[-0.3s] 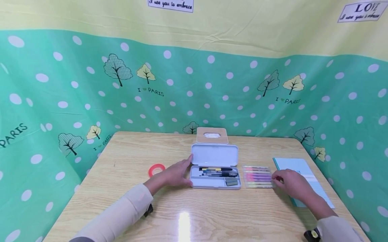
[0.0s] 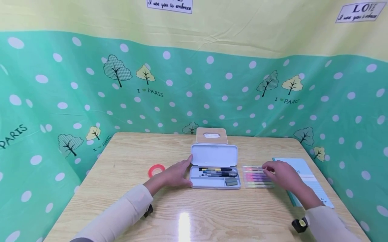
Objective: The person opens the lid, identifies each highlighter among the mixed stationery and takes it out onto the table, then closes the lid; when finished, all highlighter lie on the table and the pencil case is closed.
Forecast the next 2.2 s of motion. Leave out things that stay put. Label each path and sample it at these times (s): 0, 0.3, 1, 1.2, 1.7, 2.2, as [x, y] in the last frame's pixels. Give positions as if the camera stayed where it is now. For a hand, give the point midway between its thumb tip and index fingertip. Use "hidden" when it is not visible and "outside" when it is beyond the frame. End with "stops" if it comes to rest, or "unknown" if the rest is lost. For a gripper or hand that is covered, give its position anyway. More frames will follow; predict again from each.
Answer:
right hand: [262, 172] [251, 164] [235, 150] [234, 151] [235, 152] [239, 161]

